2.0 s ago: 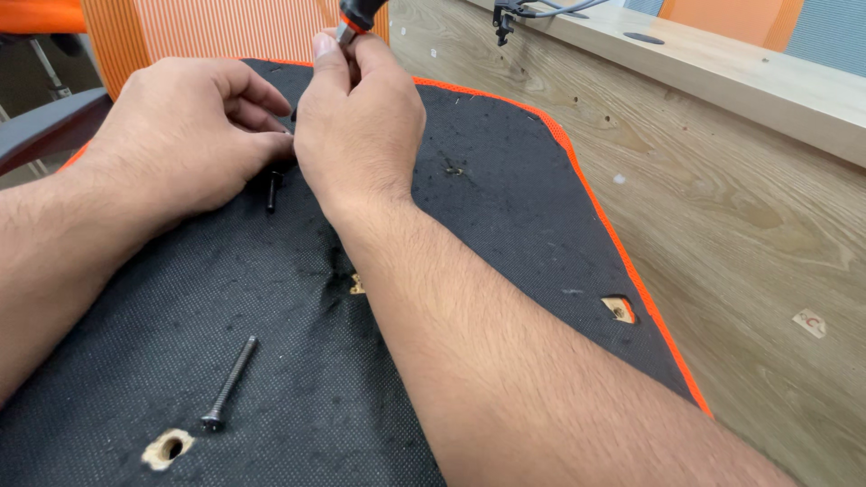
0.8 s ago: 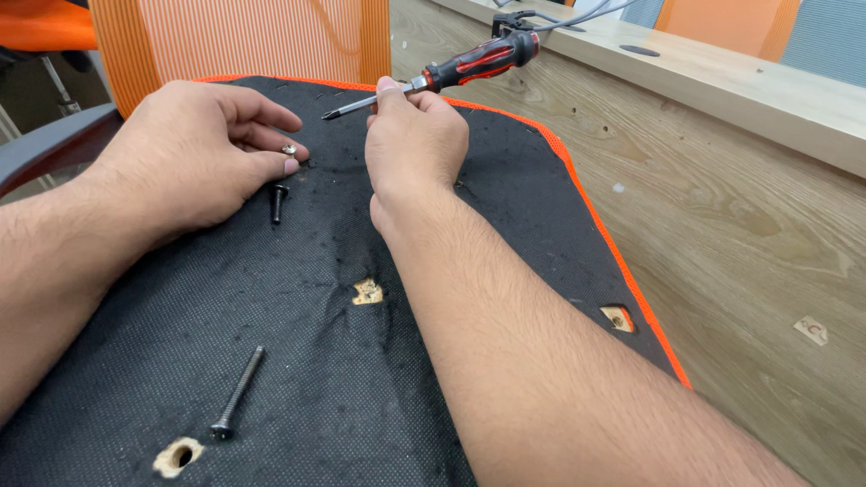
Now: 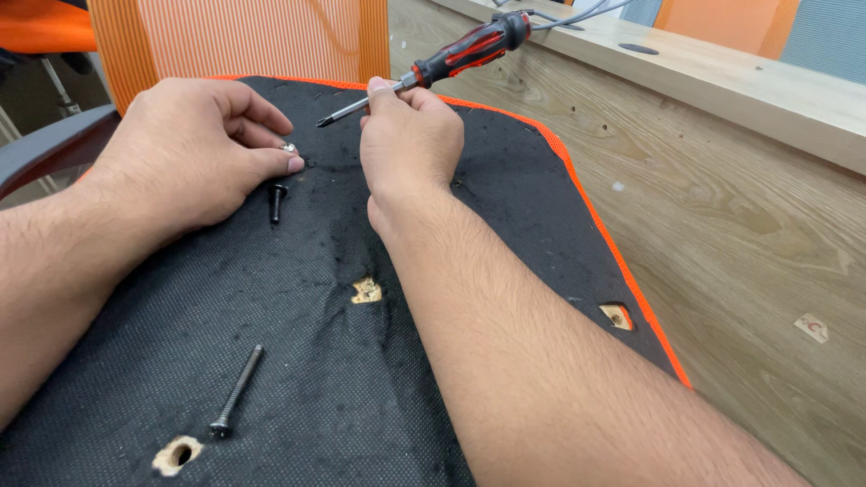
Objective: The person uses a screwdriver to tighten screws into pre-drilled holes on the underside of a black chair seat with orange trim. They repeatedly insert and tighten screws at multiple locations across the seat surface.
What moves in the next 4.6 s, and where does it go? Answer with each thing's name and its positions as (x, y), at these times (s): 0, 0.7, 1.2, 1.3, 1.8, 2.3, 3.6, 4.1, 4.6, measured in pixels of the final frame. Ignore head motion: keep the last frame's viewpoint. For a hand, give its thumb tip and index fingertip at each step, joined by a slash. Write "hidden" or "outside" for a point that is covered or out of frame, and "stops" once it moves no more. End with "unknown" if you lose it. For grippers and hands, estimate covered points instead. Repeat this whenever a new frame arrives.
left hand: (283, 162)/(266, 139) (287, 163)/(268, 123) (293, 163)/(287, 113) (291, 162)/(282, 122) (283, 161)/(259, 110) (290, 165)/(270, 115) (285, 162)/(267, 124) (290, 164)/(275, 122) (290, 160)/(279, 125)

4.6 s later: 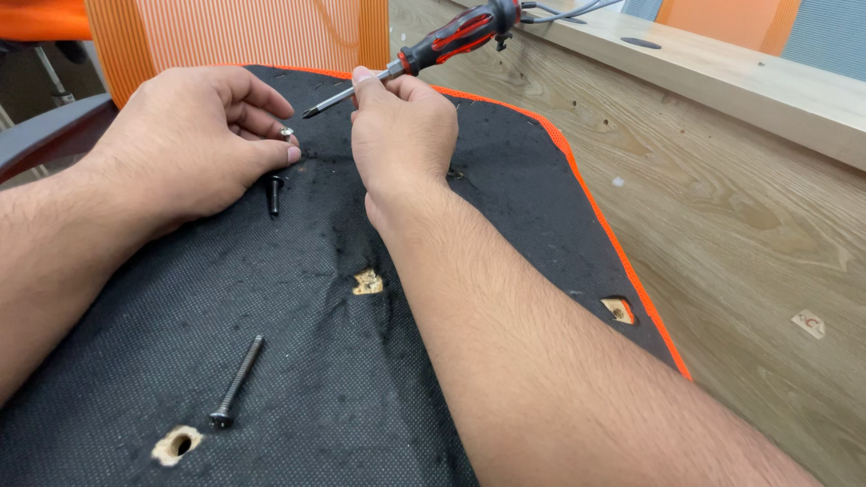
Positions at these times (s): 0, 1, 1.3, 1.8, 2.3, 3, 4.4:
red and black screwdriver: (411, 60) (319, 30) (318, 30) (314, 26) (296, 23) (294, 26) (282, 33)
left hand: (288, 153)/(277, 117) (287, 142)/(283, 125) (284, 140)/(280, 123) (281, 135)/(283, 127) (287, 141)/(279, 128) (288, 142)/(284, 127) (281, 124)/(276, 159)
right hand: (364, 72)/(352, 98) (299, 68)/(297, 67) (299, 67)/(297, 66) (301, 66)/(292, 53) (273, 62)/(301, 74) (253, 63)/(300, 96) (272, 46)/(273, 71)

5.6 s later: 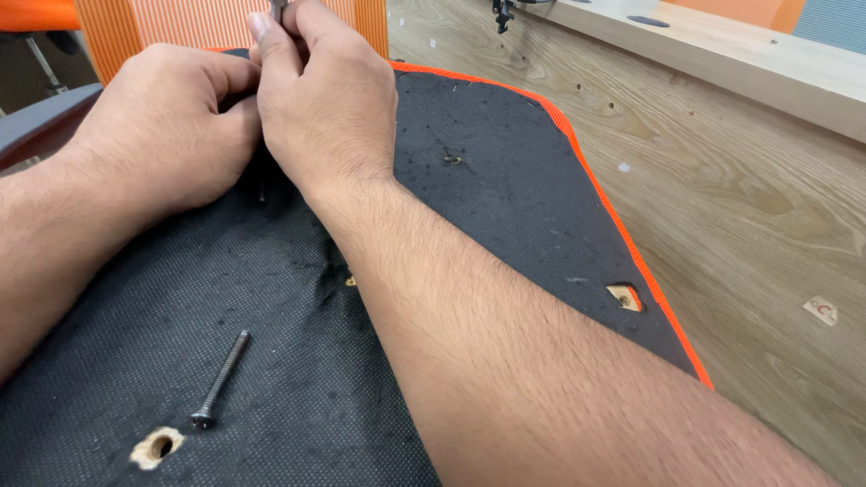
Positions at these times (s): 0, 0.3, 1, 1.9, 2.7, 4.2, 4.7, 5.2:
red and black screwdriver: (277, 7) (281, 4) (270, 5) (276, 11) outside outside (485, 25) (559, 73)
left hand: (262, 101)/(266, 111) (259, 96)/(264, 109) (264, 100)/(265, 110) (271, 94)/(270, 96) (264, 99)/(265, 106) (272, 112)/(274, 98) (262, 134)/(254, 129) (270, 138)/(257, 133)
right hand: (259, 16)/(263, 51) (261, 21)/(271, 48) (255, 25)/(272, 50) (255, 28)/(279, 52) (253, 34)/(267, 50) (297, 10)/(303, 23) (442, 27)/(448, 38) (517, 65)/(511, 88)

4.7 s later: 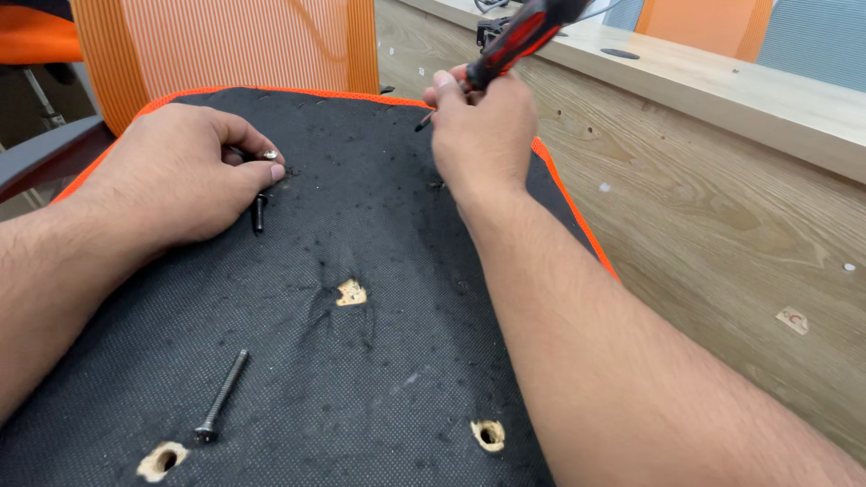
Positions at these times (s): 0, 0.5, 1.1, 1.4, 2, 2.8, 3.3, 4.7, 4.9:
red and black screwdriver: (483, 73) (551, 115) (545, 119) (542, 121) (538, 119) (536, 119) (534, 119) (525, 99) (531, 94)
right hand: (444, 75)/(450, 84) (513, 107)/(507, 127) (509, 115)/(504, 127) (505, 115)/(502, 132) (499, 117)/(497, 135) (495, 118)/(494, 135) (495, 118)/(493, 136) (485, 108)/(497, 122) (492, 109)/(505, 120)

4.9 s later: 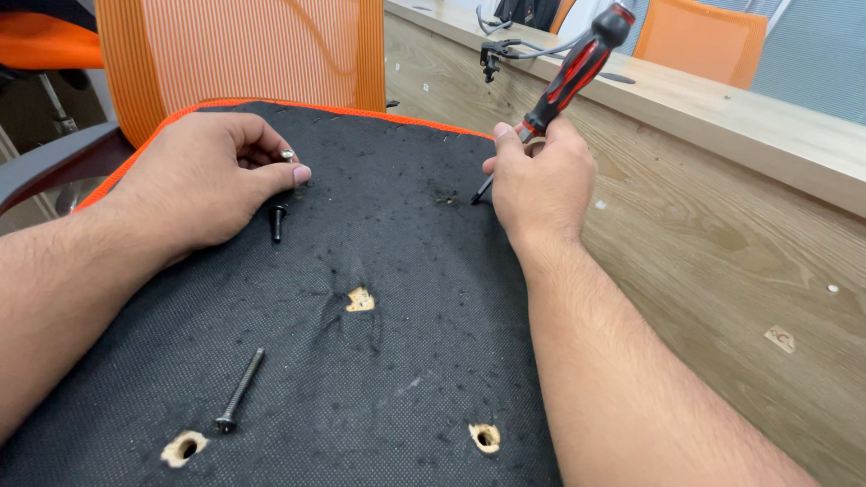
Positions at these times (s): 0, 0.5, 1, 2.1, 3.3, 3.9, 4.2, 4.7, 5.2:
red and black screwdriver: (541, 115) (557, 124) (542, 136) (484, 117) (462, 124) (504, 122) (500, 124) (511, 138) (513, 143)
left hand: (301, 178)/(285, 170) (293, 178)/(296, 171) (285, 197)/(248, 195) (298, 198)/(287, 195) (279, 179)/(264, 186) (295, 186)/(286, 185) (308, 191)/(306, 193) (320, 194)/(319, 191) (325, 147)/(322, 151)
right hand: (504, 127)/(515, 139) (511, 123)/(515, 133) (499, 133)/(523, 131) (453, 131)/(461, 153) (432, 138)/(439, 156) (464, 121)/(469, 120) (463, 125)/(478, 124) (482, 127)/(483, 137) (487, 126)/(486, 139)

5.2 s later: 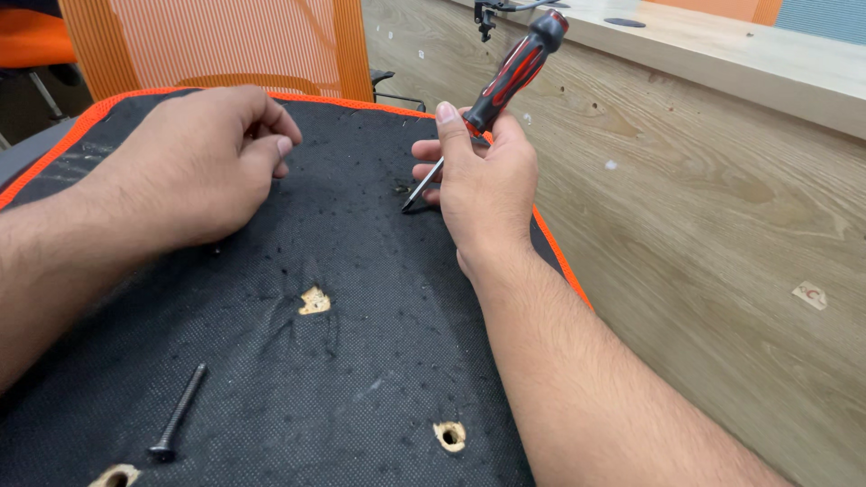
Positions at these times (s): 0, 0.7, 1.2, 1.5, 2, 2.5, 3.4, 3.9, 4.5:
red and black screwdriver: (478, 120) (481, 124) (484, 115) (498, 118) (503, 69) (492, 91) (457, 90) (439, 88) (448, 85)
small silver-headed screw: hidden (348, 150) (378, 162) (391, 171) (393, 173) stops
left hand: (278, 141)/(279, 145) (346, 161)/(357, 147) (381, 175)/(378, 163) (398, 183)/(384, 172) (392, 186)/(393, 171) (396, 186)/(391, 182) (402, 185)/(392, 175) (398, 185)/(390, 169) (392, 185)/(388, 171)
right hand: (446, 105)/(451, 117) (451, 109)/(452, 121) (448, 92)/(447, 121) (463, 97)/(467, 125) (469, 62)/(473, 71) (456, 91)/(465, 92) (428, 92)/(440, 75) (410, 91)/(425, 68) (418, 92)/(432, 67)

